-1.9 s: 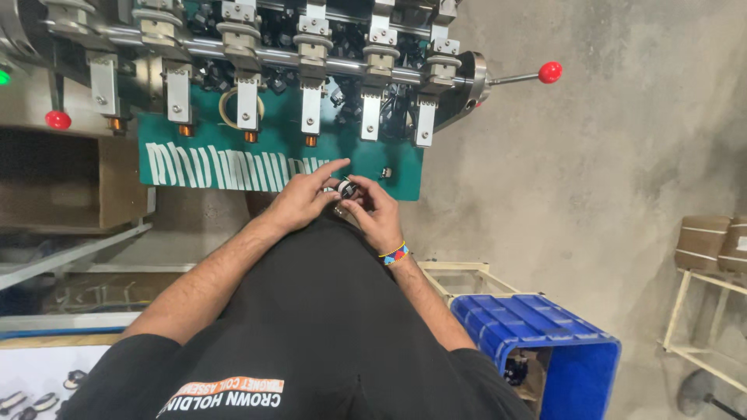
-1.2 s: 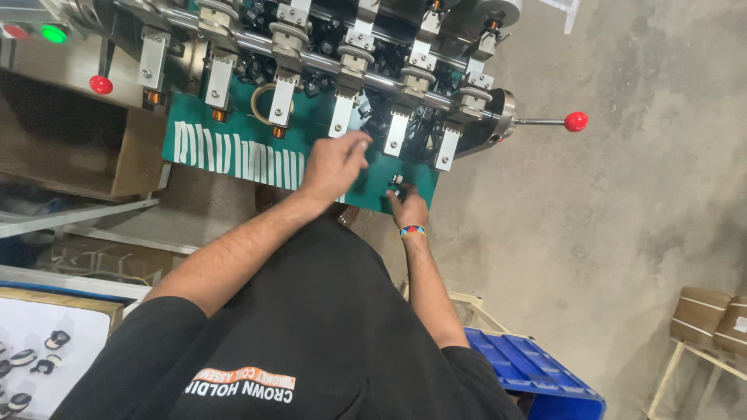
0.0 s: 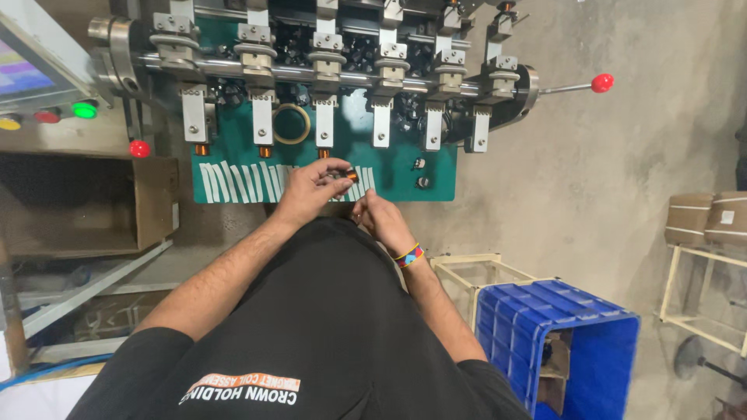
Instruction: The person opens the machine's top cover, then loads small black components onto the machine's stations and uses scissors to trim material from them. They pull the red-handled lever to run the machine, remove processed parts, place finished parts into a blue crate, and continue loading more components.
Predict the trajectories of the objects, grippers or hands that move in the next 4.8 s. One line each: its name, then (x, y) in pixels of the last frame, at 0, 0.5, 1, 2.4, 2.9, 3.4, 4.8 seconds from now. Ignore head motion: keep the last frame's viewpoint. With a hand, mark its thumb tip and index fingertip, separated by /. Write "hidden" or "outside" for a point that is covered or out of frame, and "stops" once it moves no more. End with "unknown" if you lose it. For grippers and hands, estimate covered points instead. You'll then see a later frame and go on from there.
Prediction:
copper coil on black bobbin: (349, 176) (382, 183) (376, 172) (349, 187) (364, 199) (387, 184) (402, 174)
white tape strip: (371, 178) (371, 178) (371, 178) (352, 204) (360, 201) (377, 183) hidden
left hand: (349, 184)/(350, 167) (385, 192)/(387, 172) (386, 181)/(375, 169) (351, 202)/(354, 183) (359, 204)/(369, 198) (386, 196)/(394, 165) (313, 195)/(316, 187)
right hand: (371, 186)/(355, 213) (404, 185)/(397, 198) (394, 210)/(381, 206) (359, 216)/(356, 220) (381, 200)/(381, 196) (407, 195)/(404, 178) (328, 137)/(317, 148)

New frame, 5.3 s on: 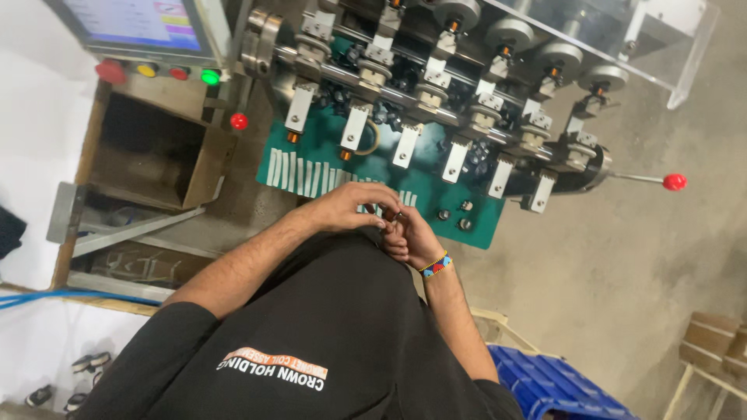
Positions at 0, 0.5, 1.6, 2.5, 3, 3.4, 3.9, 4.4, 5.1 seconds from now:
copper coil on black bobbin: (391, 215) (417, 209) (406, 221) (403, 206) (420, 222) (428, 226) (438, 229) (450, 227) (452, 215)
copper coil on black bobbin: (345, 155) (345, 155) (345, 155) (345, 155) (345, 155) (345, 155) (345, 155) (342, 165) (338, 179)
white tape strip: (421, 215) (421, 215) (421, 215) (406, 221) (418, 225) (433, 227) (444, 231) hidden hidden
left hand: (381, 227)/(395, 210) (416, 220)/(421, 194) (415, 235)/(408, 216) (408, 216)/(416, 197) (415, 220)/(425, 221) (432, 240)/(452, 201) (441, 242)/(441, 202) (377, 146)/(363, 125) (337, 197)/(342, 189)
right hand: (402, 202)/(391, 225) (430, 236)/(428, 237) (427, 197)/(429, 189) (409, 236)/(403, 238) (437, 227)/(440, 221) (447, 231)/(445, 219) (462, 247)/(462, 228) (452, 228)/(463, 221) (350, 144)/(335, 151)

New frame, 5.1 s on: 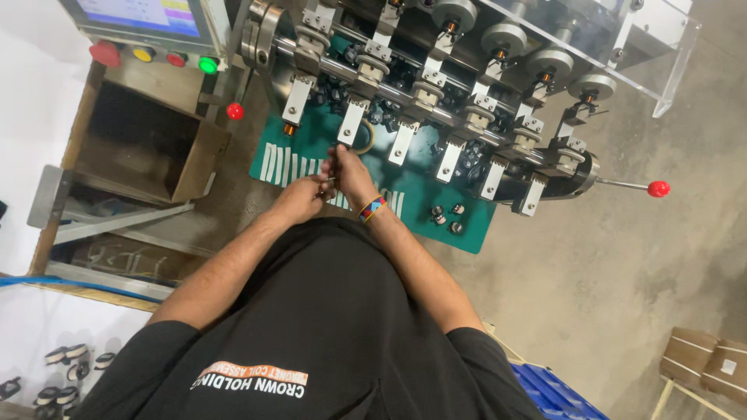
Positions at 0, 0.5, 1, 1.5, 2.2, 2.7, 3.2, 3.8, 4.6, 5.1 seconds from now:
copper coil on black bobbin: (329, 177) (337, 153) (391, 214) (430, 200) (407, 194) (373, 181) (397, 208) (442, 222) (406, 217) (402, 212)
white tape strip: (400, 205) (400, 205) (400, 205) (400, 205) (400, 205) (400, 205) (400, 205) (419, 220) (387, 218) hidden
left hand: (328, 195)/(332, 188) (331, 155)/(332, 146) (382, 220)/(398, 203) (429, 207)/(430, 192) (402, 200)/(401, 187) (372, 189)/(369, 175) (397, 218)/(395, 194) (440, 228)/(448, 210) (397, 222)/(405, 206) (398, 223)/(417, 185)
right hand: (342, 142)/(327, 149) (347, 147)/(335, 155) (395, 199)/(392, 229) (451, 229)/(438, 236) (401, 222)/(391, 235) (405, 201)/(414, 188) (410, 207)/(411, 205) (440, 237)/(444, 219) (416, 213)/(420, 198) (411, 208)/(412, 204)

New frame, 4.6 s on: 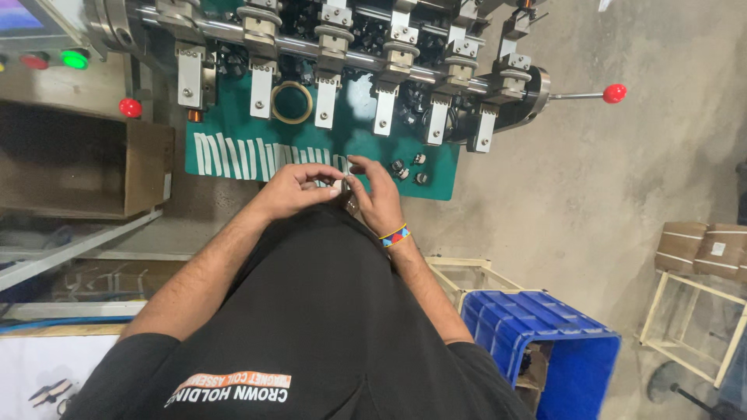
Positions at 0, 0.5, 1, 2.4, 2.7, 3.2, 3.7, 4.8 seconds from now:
copper coil on black bobbin: (343, 184) (337, 180) (383, 193) hidden hidden hidden hidden hidden
copper coil on black bobbin: (195, 115) (195, 115) (195, 115) (194, 134) (288, 162) (365, 186) (394, 189) (308, 180)
left hand: (335, 192)/(343, 171) (335, 193)/(345, 147) (354, 182)/(335, 148) (198, 161)/(200, 156) (251, 182)/(258, 161) (355, 193)/(371, 176) (390, 198)/(395, 179) (311, 194)/(302, 174)
right hand: (352, 178)/(353, 160) (347, 174)/(348, 168) (379, 196)/(381, 188) (190, 110)/(184, 133) (290, 148)/(287, 176) (379, 168)/(371, 204) (416, 173)/(413, 173) (347, 149)/(348, 135)

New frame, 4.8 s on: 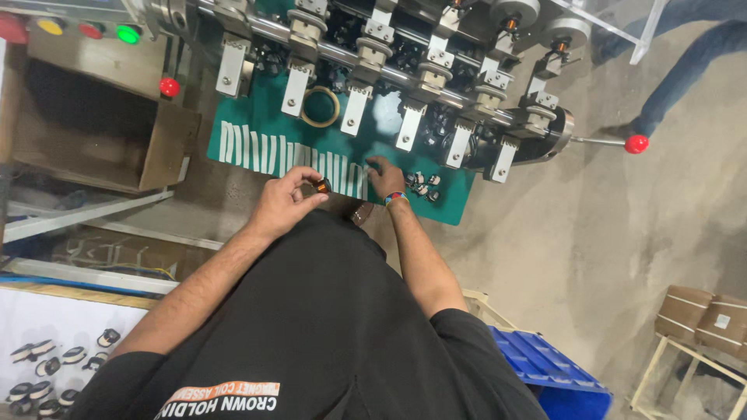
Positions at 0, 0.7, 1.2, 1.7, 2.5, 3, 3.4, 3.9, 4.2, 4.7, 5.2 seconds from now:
copper coil on black bobbin: (321, 186) (369, 188) (381, 181) (372, 180) (356, 186) (383, 197) (414, 212) (438, 202) hidden hidden hidden
white tape strip: (365, 182) (359, 208) (373, 194) (370, 187) (359, 191) (371, 195) (395, 208) (418, 200) hidden hidden hidden
left hand: (322, 200)/(317, 179) (359, 203)/(374, 176) (381, 191)/(386, 172) (360, 179)/(367, 175) (356, 198)/(369, 159) (380, 199)/(381, 169) (403, 212)/(396, 197) (410, 185)/(417, 154) (436, 141)/(433, 131) (433, 151)/(444, 122) (409, 155)/(422, 129)
right hand: (363, 163)/(366, 149) (367, 190)/(372, 175) (386, 219)/(381, 223) (391, 193)/(392, 192) (368, 185)/(369, 180) (386, 209)/(391, 185) (412, 218)/(420, 211) (422, 214)/(434, 215) (414, 265)/(418, 266) (404, 284)/(402, 287) (396, 286)/(396, 287)

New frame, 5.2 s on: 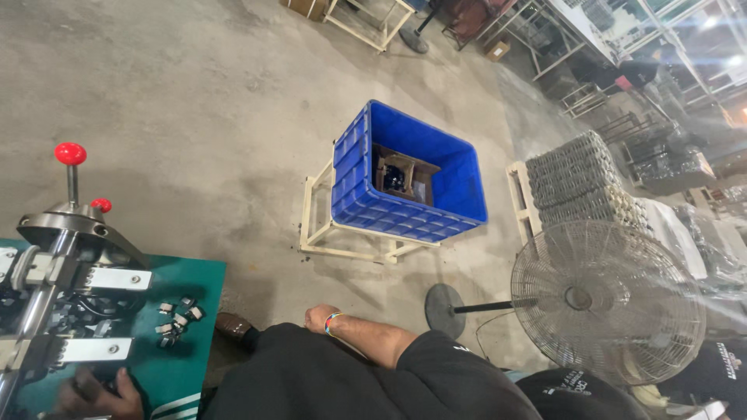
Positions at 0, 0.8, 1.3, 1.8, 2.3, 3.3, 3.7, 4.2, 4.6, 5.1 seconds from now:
handful of black bobbins: hidden hidden outside (154, 417) (193, 375) (216, 313) (208, 336) (187, 325) (201, 359) (182, 390)
empty black bobbin: hidden hidden hidden hidden hidden (177, 267) (162, 258) stops
empty black bobbin: hidden hidden hidden hidden hidden hidden hidden (178, 310) (165, 312) (152, 313)
left hand: (124, 363)/(79, 360) (122, 373)/(92, 392) (91, 414)/(121, 386) (125, 392)/(156, 373) (163, 364)/(184, 346) (196, 304)/(190, 292) (187, 330)/(182, 318) (190, 313)/(163, 314) (166, 358)/(177, 346) (179, 376)/(167, 376)
right hand: (297, 323)/(299, 318) (288, 333)/(290, 329) (278, 337)/(280, 333) (190, 372)/(185, 360) (187, 355)/(178, 341) (185, 266)/(176, 272) (163, 254)/(158, 263) (180, 301)/(174, 311) (166, 310)/(160, 318) (153, 310)/(153, 318)

